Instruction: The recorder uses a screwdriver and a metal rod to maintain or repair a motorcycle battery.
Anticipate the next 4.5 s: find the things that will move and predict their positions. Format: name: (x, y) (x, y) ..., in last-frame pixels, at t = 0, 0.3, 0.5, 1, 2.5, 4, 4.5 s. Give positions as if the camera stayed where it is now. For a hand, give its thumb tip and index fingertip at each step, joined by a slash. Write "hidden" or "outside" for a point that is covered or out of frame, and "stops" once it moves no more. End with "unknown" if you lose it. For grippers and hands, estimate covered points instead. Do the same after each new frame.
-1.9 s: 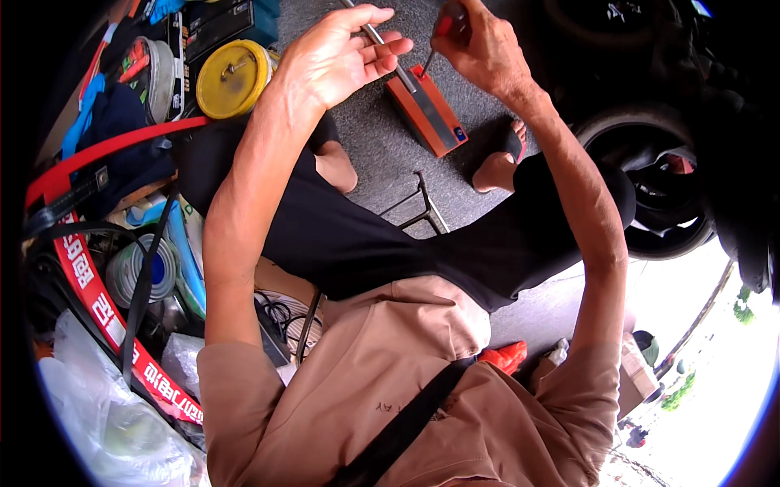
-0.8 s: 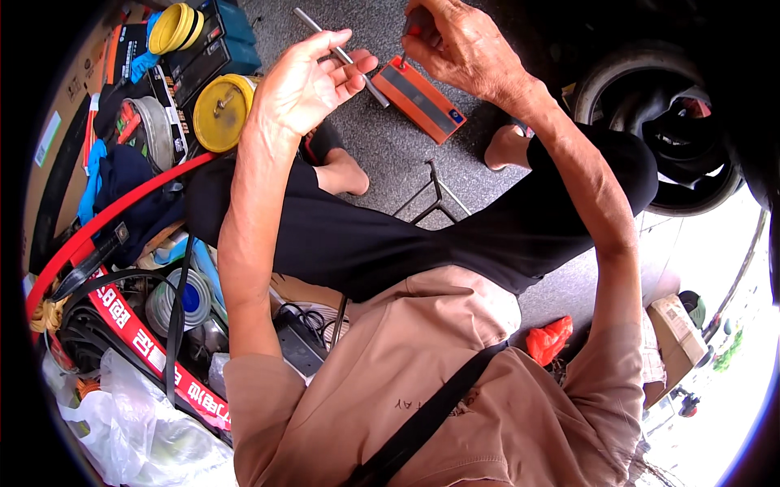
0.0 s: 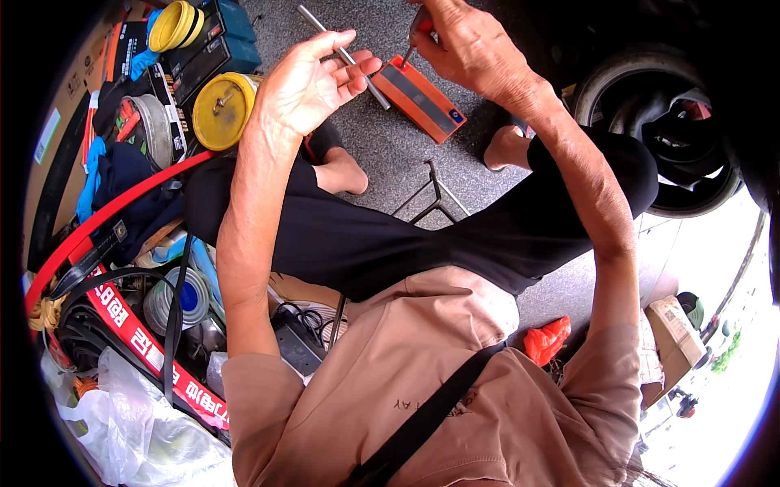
red-handled screwdriver: (419, 34) (428, 27) (432, 28) (411, 53) (449, 27) (398, 35) (437, 42)
metal rod (T-handle wrench): (345, 56) (345, 57) (345, 55) (347, 58) (347, 57) (345, 62) (372, 160)
left hand: (343, 36)/(354, 37) (343, 37)/(353, 39) (343, 36)/(356, 37) (346, 38)/(358, 40) (345, 40)/(359, 40) (346, 45)/(356, 48) (387, 161)/(375, 159)
right hand: (425, 38)/(424, 6) (439, 20)/outside (446, 20)/outside (414, 62)/(402, 41) (462, 18)/(473, 9) (404, 27)/(411, 8) (442, 37)/(454, 21)

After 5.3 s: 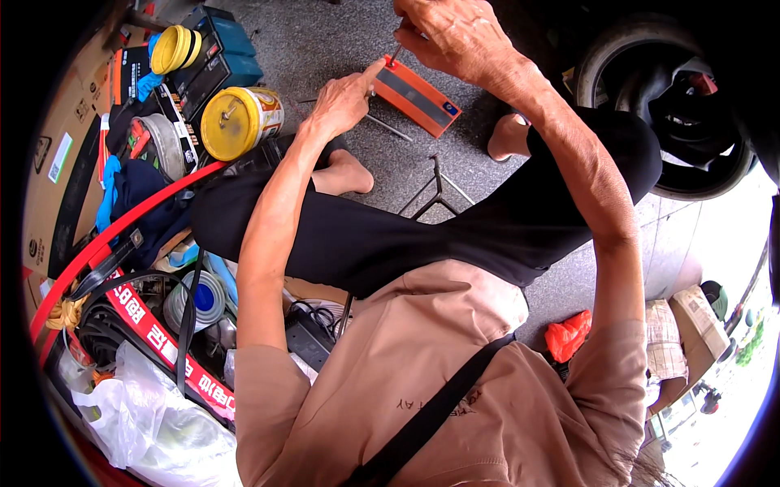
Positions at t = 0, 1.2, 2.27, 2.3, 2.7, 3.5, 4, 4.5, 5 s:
red-handled screwdriver: (402, 39) (387, 44) (391, 38) (388, 38) (382, 38) (394, 40) stops
metal rod (T-handle wrench): (355, 111) (278, 94) (264, 112) (266, 111) (294, 126) (332, 134) (349, 147) stops
left hand: (364, 92)/(381, 59) (334, 63)/(321, 50) (316, 77)/(301, 63) (319, 78)/(303, 65) (352, 127)/(349, 110) (372, 160)/(379, 148) (382, 173)/(391, 165) unknown
right hand: (408, 30)/(418, 15) (383, 35)/(399, 14) (394, 33)/(403, 10) (384, 35)/(393, 11) (373, 35)/(385, 8) (402, 27)/(419, 12) (400, 31)/(411, 13) (393, 26)/(405, 11) (384, 32)/(397, 10)

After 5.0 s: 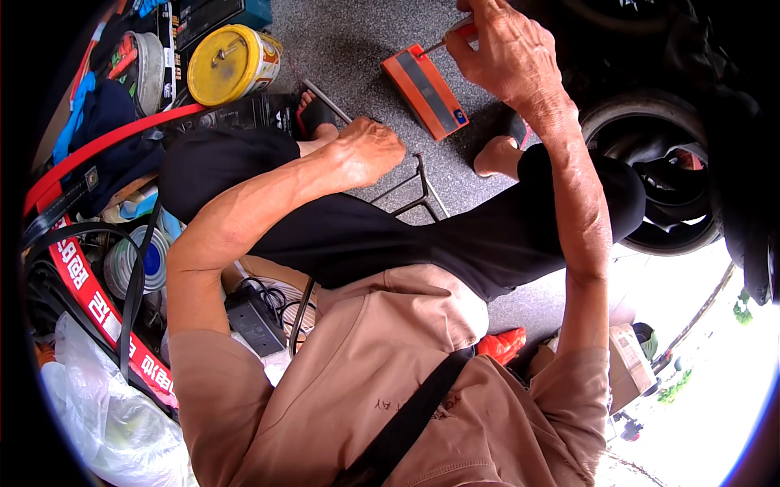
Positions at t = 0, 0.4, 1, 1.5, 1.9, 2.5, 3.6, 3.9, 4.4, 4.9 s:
red-handled screwdriver: (457, 35) (450, 31) (443, 34) (441, 36) (463, 24) (501, 94) (490, 104) (498, 110) (500, 115) (500, 117)
right hand: (453, 26)/(477, 13) (451, 28)/(469, 12) (438, 31)/(470, 19) (435, 26)/(468, 18) (469, 13)/(502, 15) (502, 71)/(522, 78) (492, 110)/(509, 98) (487, 102)/(513, 104) (509, 97)/(532, 103) (507, 99)/(532, 110)

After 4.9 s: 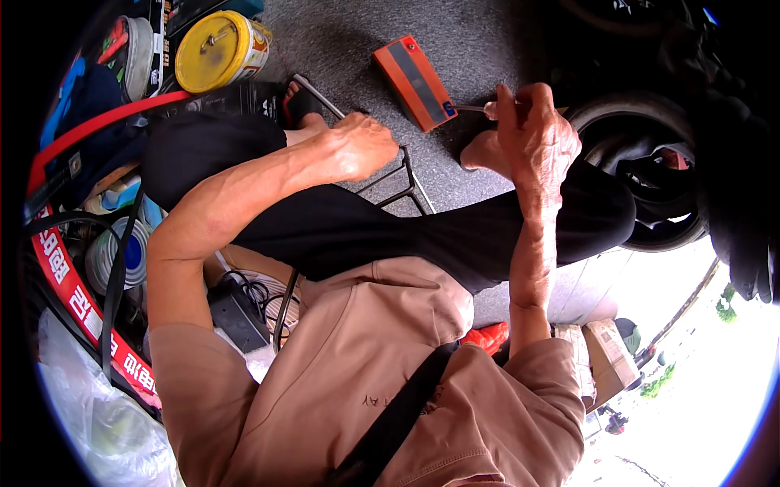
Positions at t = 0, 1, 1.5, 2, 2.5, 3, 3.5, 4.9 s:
left hand: (361, 155)/(373, 149) (357, 143)/(368, 139) (358, 151)/(374, 140) (364, 143)/(370, 138) (356, 143)/(371, 133) (356, 141)/(370, 133) stops
right hand: (500, 92)/(525, 104) (508, 116)/(523, 106) (501, 112)/(522, 90) (509, 128)/(523, 95) (495, 109)/(513, 98) (492, 107)/(508, 95) (499, 107)/(512, 88) (504, 101)/(514, 74)

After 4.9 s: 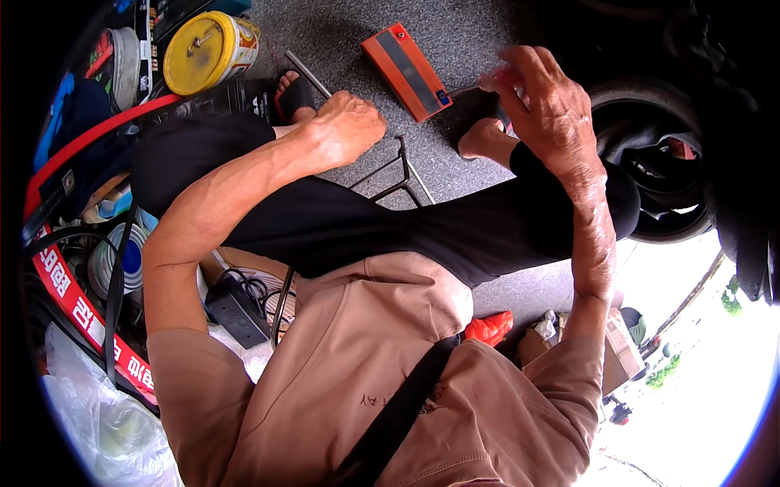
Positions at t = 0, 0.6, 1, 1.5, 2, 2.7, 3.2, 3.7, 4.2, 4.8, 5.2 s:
metal rod (T-handle wrench): (331, 97) (330, 97) (330, 96) (330, 97) (331, 96) (331, 96) (332, 97) (332, 97) (332, 80) (342, 88) (335, 112)
left hand: (352, 132)/(362, 124) (350, 132)/(361, 123) (352, 132)/(361, 122) (351, 133)/(361, 121) (353, 131)/(362, 123) (353, 130)/(362, 120) (353, 131)/(365, 119) (353, 130)/(363, 120) (350, 92)/(357, 84) (380, 108)/(372, 94) (422, 96)/(418, 88)
right hand: (497, 88)/(506, 59) (496, 81)/(508, 59) (491, 99)/(481, 66) (476, 92)/(503, 76) (483, 93)/(505, 86) (482, 101)/(496, 89) (485, 91)/(515, 83) (490, 91)/(501, 74) (480, 83)/(497, 62) (481, 80)/(499, 86) (486, 81)/(508, 83)

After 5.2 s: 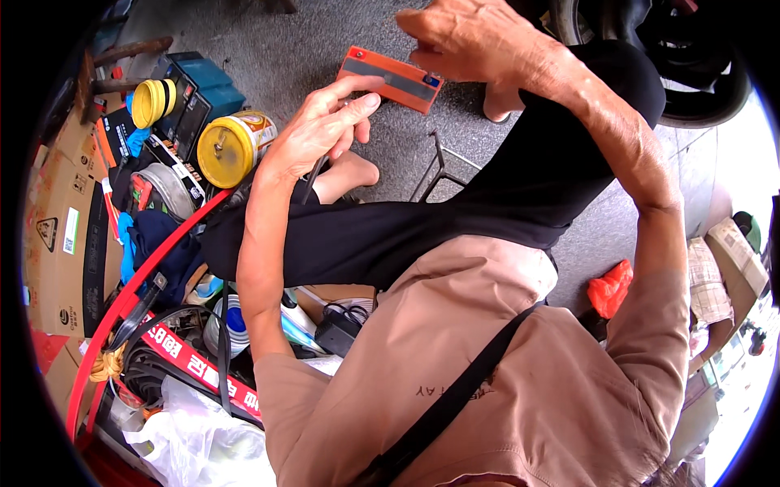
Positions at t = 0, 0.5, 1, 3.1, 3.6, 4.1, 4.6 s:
red-handled screwdriver: (427, 49) (322, 30) (215, 36) (328, 135) (339, 142) (333, 124) (336, 123)
metal rod (T-handle wrench): (327, 151) (308, 127) (301, 75) (281, 53) (316, 39) (311, 31) (306, 39)
left hand: (378, 99)/(384, 92) (313, 54)/(329, 41) (222, 22)/(226, 22) (347, 57)/(333, 52) (343, 58)/(350, 63) (352, 46)/(351, 41) (350, 46)/(344, 49)
right hand: (417, 52)/(442, 38) (294, 33)/(319, 0) (322, 110)/(332, 92) (288, 61)/(296, 48) (334, 65)/(304, 36) (329, 22)/outside (328, 32)/(312, 8)

